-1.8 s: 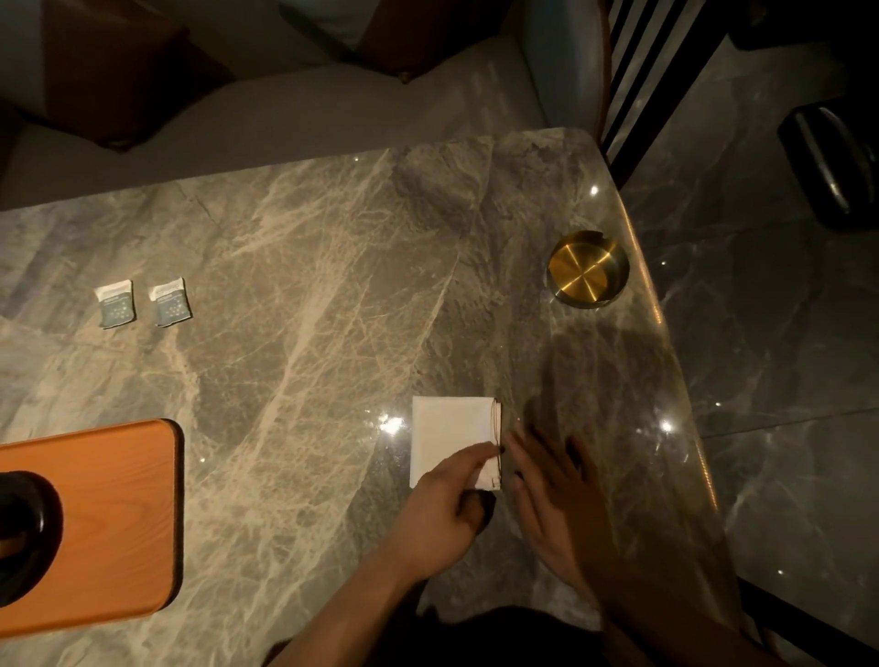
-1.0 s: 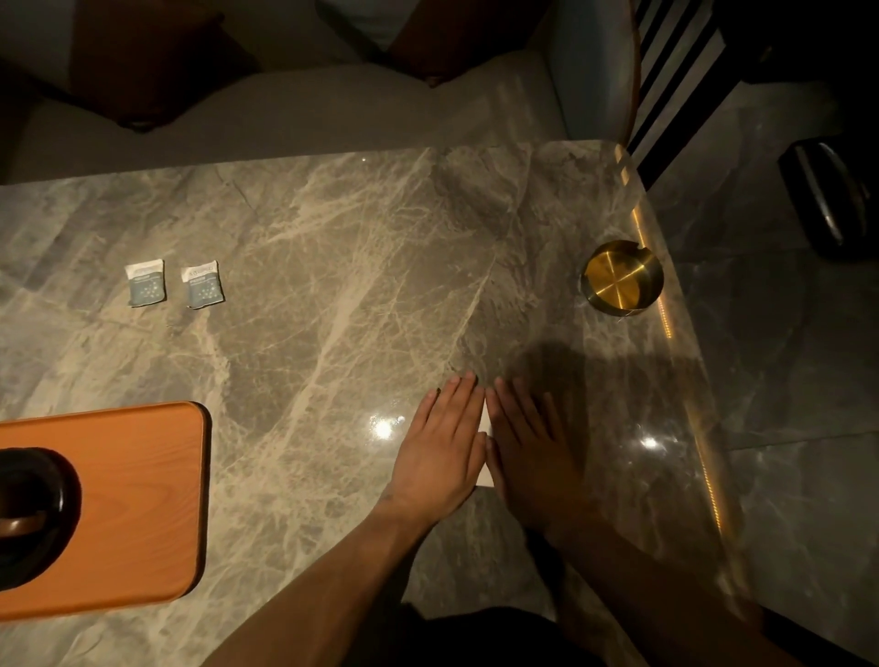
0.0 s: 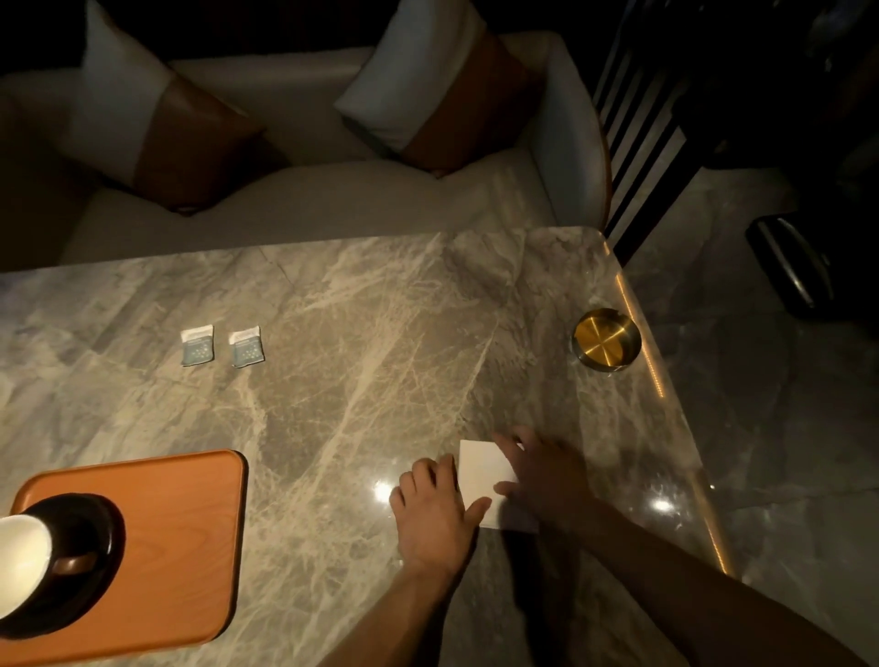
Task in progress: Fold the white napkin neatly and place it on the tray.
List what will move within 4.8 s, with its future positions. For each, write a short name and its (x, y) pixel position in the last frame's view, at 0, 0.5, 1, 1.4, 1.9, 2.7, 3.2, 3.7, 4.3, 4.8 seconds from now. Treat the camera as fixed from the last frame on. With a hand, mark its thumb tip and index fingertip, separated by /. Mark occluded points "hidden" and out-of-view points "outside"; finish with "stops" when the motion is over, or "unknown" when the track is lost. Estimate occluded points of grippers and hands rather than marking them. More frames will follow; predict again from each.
white folded napkin: (494, 484) (499, 497) (479, 489) (433, 508) (318, 512) (169, 552) (201, 577) (203, 577) (194, 582) (201, 576)
left hand: (486, 495)/(449, 462) (487, 507)/(468, 499) (467, 528)/(450, 477) (392, 568)/(392, 509) (238, 561)/(240, 513) (93, 606)/(99, 554) (141, 615)/(157, 574) (142, 613)/(148, 565) (120, 646)/(128, 601) (130, 636)/(140, 592)
right hand: (493, 486)/(495, 434) (503, 496)/(503, 475) (497, 501)/(484, 462) (481, 537)/(460, 492) (314, 560)/(325, 513) (176, 592)/(177, 547) (204, 604)/(216, 554) (204, 608)/(235, 550) (178, 628)/(233, 550) (188, 624)/(237, 542)

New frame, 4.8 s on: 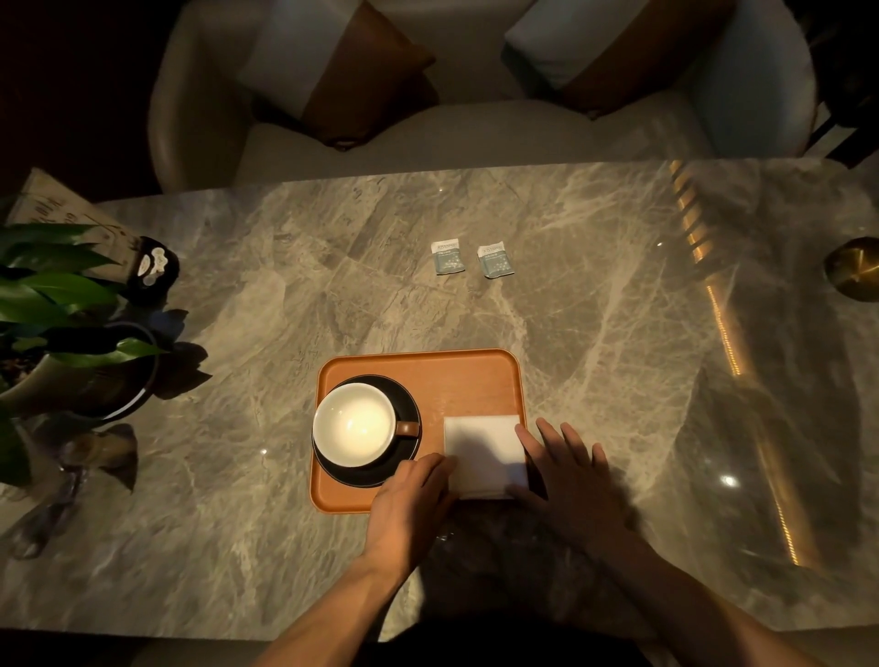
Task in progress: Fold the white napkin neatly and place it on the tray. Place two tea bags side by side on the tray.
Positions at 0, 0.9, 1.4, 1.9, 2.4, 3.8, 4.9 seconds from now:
grey and white tea bag: (448, 257) (448, 257) (448, 257) (448, 257) (449, 257) (442, 269) (443, 356)
grey and white tea bag: (494, 260) (494, 260) (494, 260) (494, 260) (493, 260) (509, 269) (504, 360)
left hand: (454, 494)/(452, 461) (441, 421)/(443, 403) (405, 296)/(401, 279) (420, 268)/(413, 255) (448, 257)/(436, 237) (438, 267)/(439, 262) (439, 351)/(440, 348)
right hand: (511, 487)/(523, 429) (514, 422)/(516, 402) (539, 305)/(541, 293) (519, 259)/(519, 244) (497, 264)/(492, 234) (517, 268)/(517, 258) (512, 351)/(510, 352)

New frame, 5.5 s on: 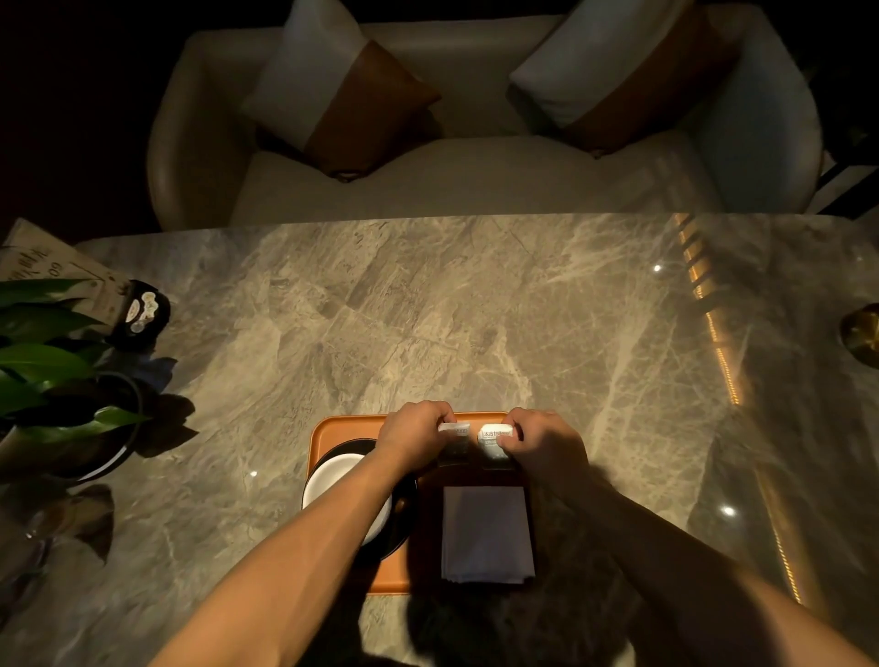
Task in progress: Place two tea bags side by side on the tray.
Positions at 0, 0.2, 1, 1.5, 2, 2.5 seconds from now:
left hand: (450, 432)/(453, 429) (450, 424)/(452, 415) (459, 448)/(450, 422) (455, 450)/(456, 424) (462, 444)/(459, 421) (462, 454)/(454, 425)
right hand: (505, 433)/(513, 423) (509, 443)/(521, 432) (490, 477)/(507, 440) (499, 482)/(508, 438) (499, 480)/(510, 438) (495, 464)/(500, 421)

